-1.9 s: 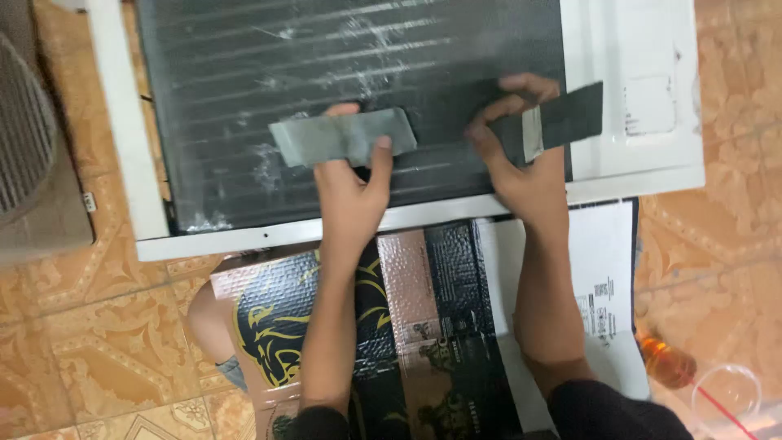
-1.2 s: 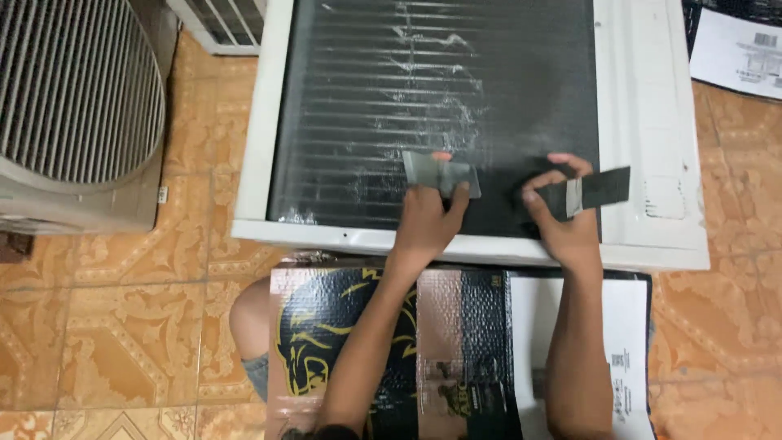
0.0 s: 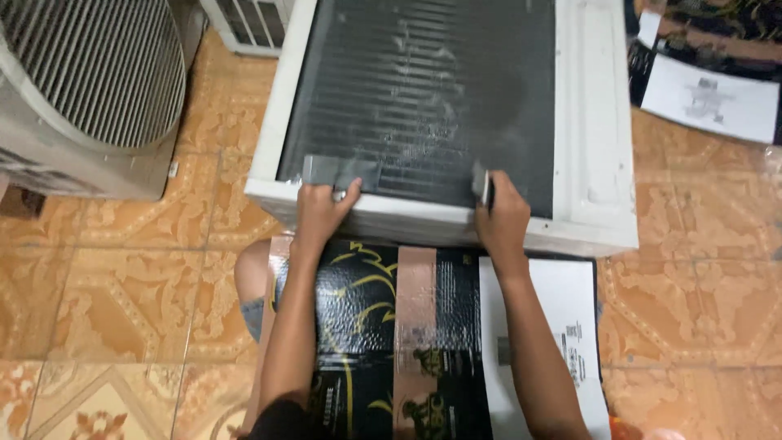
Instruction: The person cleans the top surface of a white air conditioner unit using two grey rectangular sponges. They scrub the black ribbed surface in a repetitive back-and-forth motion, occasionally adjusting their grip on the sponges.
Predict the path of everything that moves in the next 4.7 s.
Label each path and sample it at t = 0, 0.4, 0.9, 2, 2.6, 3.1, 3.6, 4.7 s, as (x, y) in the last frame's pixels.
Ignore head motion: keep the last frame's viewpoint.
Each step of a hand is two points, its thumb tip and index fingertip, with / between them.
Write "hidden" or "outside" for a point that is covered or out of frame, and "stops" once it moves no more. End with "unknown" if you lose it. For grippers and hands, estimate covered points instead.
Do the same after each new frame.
plain grey metal strip: (341, 174) (339, 171) (337, 167) (369, 81) (365, 80) (371, 83) stops
grey metal strip with white tape band: (483, 186) (496, 178) (515, 182) (452, 78) (448, 78) (441, 85) (440, 78) (429, 78)
left hand: (363, 185)/(337, 203) (358, 181)/(339, 204) (348, 174)/(346, 203) (378, 94)/(381, 68) (379, 86)/(383, 70) (383, 90)/(388, 73) stops
right hand: (483, 194)/(484, 180) (482, 175)/(486, 190) (485, 188)/(479, 190) (420, 80)/(430, 67) (431, 76)/(438, 67) (425, 84)/(429, 73) (426, 76)/(428, 64) (419, 71)/(417, 65)

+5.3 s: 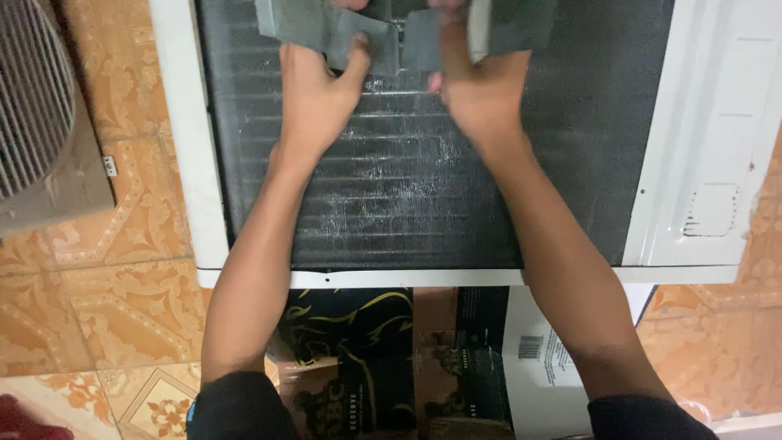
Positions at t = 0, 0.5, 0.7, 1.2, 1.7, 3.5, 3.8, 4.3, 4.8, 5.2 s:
plain grey metal strip: (330, 27) (327, 26) (329, 26) (317, 27) (291, 25) hidden outside outside outside outside
grey metal strip with white tape band: (477, 29) (456, 31) (455, 29) (466, 30) (473, 27) hidden outside (554, 5) (583, 18) (546, 20)
left hand: (361, 43)/(355, 9) (356, 32)/(347, 45) (362, 30)/(345, 28) (349, 23)/(323, 8) (323, 19)/outside unknown
right hand: (444, 26)/(444, 21) (435, 27)/(437, 42) (431, 8)/outside (442, 14)/(449, 38) (448, 12)/outside unknown

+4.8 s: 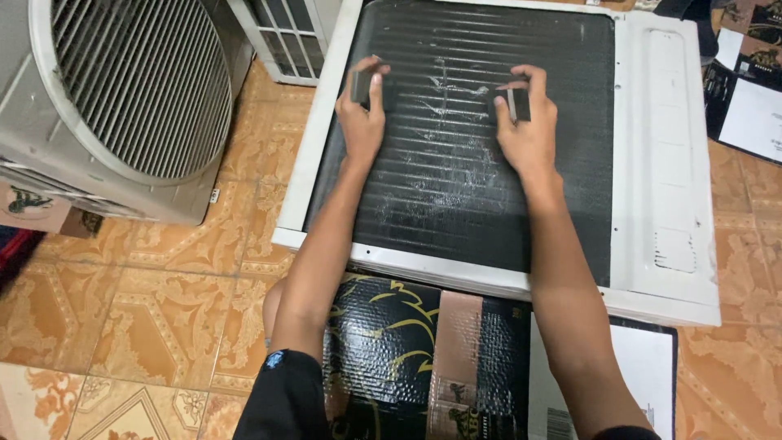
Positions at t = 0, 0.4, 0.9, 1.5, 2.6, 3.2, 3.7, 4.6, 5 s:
plain grey metal strip: (362, 84) (376, 94) (388, 96) (401, 101) (401, 91) (401, 89) (366, 71) (376, 75) (390, 85)
grey metal strip with white tape band: (516, 104) (503, 111) (492, 122) (485, 125) (495, 125) (499, 101) (531, 90) (579, 81) (527, 89)
left hand: (378, 79)/(377, 63) (370, 107)/(386, 58) (397, 100)/(417, 70) (400, 103)/(421, 75) (405, 96)/(396, 99) (403, 92)/(405, 85) (388, 99)/(363, 59) (384, 91)/(371, 63) (398, 99)/(380, 66)
right hand: (502, 104)/(516, 72) (513, 101)/(504, 98) (490, 112)/(490, 113) (478, 120)/(485, 92) (493, 117)/(495, 113) (487, 109)/(498, 103) (537, 87)/(562, 60) (589, 84)/(643, 69) (517, 99)/(547, 68)

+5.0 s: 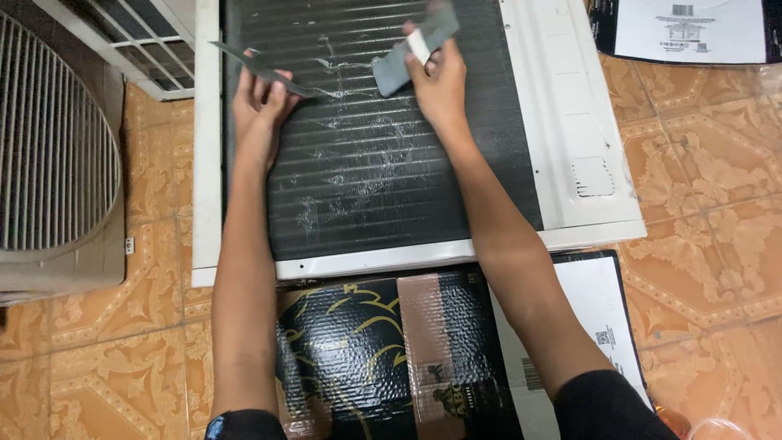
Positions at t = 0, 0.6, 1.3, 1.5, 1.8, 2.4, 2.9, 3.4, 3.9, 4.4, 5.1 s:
plain grey metal strip: (269, 73) (257, 71) (247, 74) (248, 77) (243, 80) (247, 73) (266, 85) (278, 82) (287, 87) (292, 80) (240, 58)
grey metal strip with white tape band: (417, 48) (419, 55) (473, 37) (495, 34) (467, 38) (457, 36) (465, 34) (455, 33) (440, 49) stops
left hand: (281, 87)/(252, 54) (285, 96)/(241, 52) (264, 97)/(253, 73) (263, 94)/(252, 81) (260, 96)/(230, 62) (246, 81)/(229, 56) (272, 102)/(264, 77) (278, 96)/(248, 68) (273, 87)/(254, 68) (268, 83)/(242, 59) (271, 85)/(265, 66)
right hand: (410, 61)/(429, 21) (411, 67)/(421, 49) (463, 40)/(473, 23) (485, 24)/(479, 20) (455, 36)/(450, 36) (445, 52)/(456, 25) (458, 49)/(474, 26) (447, 43)/(486, 4) (430, 51)/(453, 8) (425, 54)/(441, 16) (424, 53)/(438, 20)

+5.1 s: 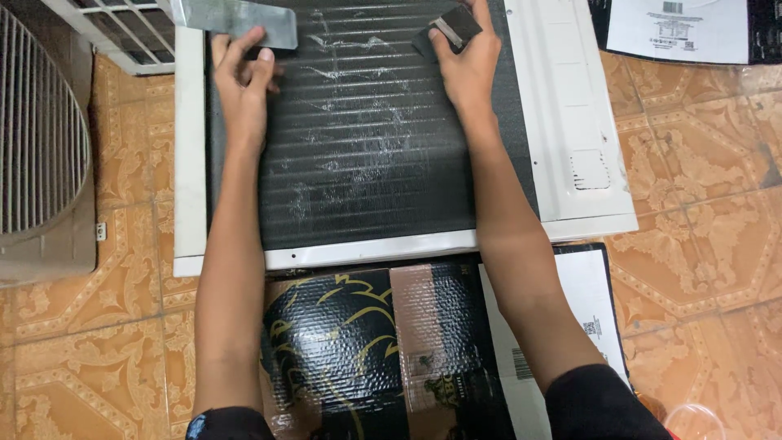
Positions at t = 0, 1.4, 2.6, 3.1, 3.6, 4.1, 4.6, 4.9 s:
plain grey metal strip: (236, 21) (236, 70) (236, 57) (236, 54) (238, 57) (236, 56) (238, 58) (242, 57)
grey metal strip with white tape band: (447, 33) (481, 63) (466, 62) (453, 72) (450, 85) (451, 83) (448, 83) (408, 255)
left hand: (269, 55)/(263, 33) (191, 44)/(194, 14) (246, 54)/(220, 25) (248, 52)/(220, 21) (246, 53)/(223, 24) (237, 52)/(220, 29) (229, 45)/(223, 26) (228, 45)/(226, 29)
right hand: (436, 34)/outside (551, 16)/(501, 34) (507, 10)/(477, 26) (492, 6)/(457, 27) (477, 13)/(437, 37) (464, 20)/(434, 40) (464, 26)/(456, 48) (390, 276)/(406, 240)

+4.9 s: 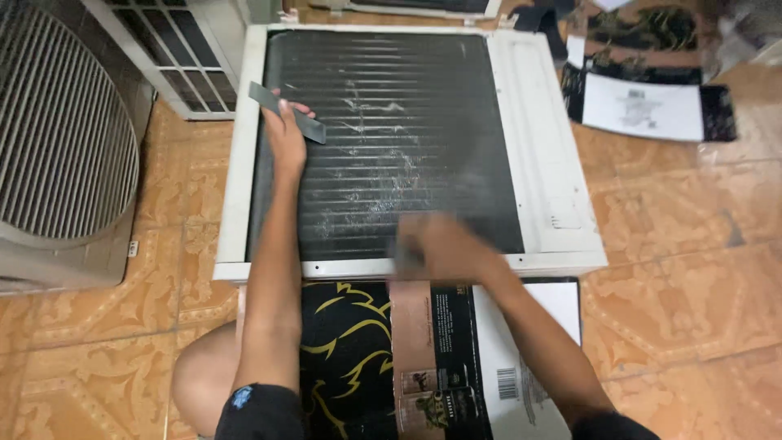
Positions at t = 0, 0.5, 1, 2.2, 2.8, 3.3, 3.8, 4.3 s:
plain grey metal strip: (287, 112) (292, 125) (286, 146) (269, 240) (377, 224) (392, 236) (399, 239) (401, 240)
grey metal strip with white tape band: (409, 254) (606, 396) (618, 398) (548, 219) (473, 213) stops
flattened printed cardboard box: (425, 367) (429, 373) (417, 404) (426, 401) stops
left hand: (279, 104)/(278, 93) (291, 115)/(296, 116) (286, 141)/(276, 123) (276, 234)/(280, 223) (393, 229)/(391, 213) (423, 256)/(407, 221) (425, 259)/(414, 224) (427, 260)/(415, 226)
right hand: (395, 268)/(408, 245) (592, 386)/(619, 399) (601, 387)/(619, 393) (530, 220)/(527, 202) (492, 198)/(467, 200) (480, 195)/(467, 210) (479, 198)/(465, 211) (474, 199)/(462, 211)

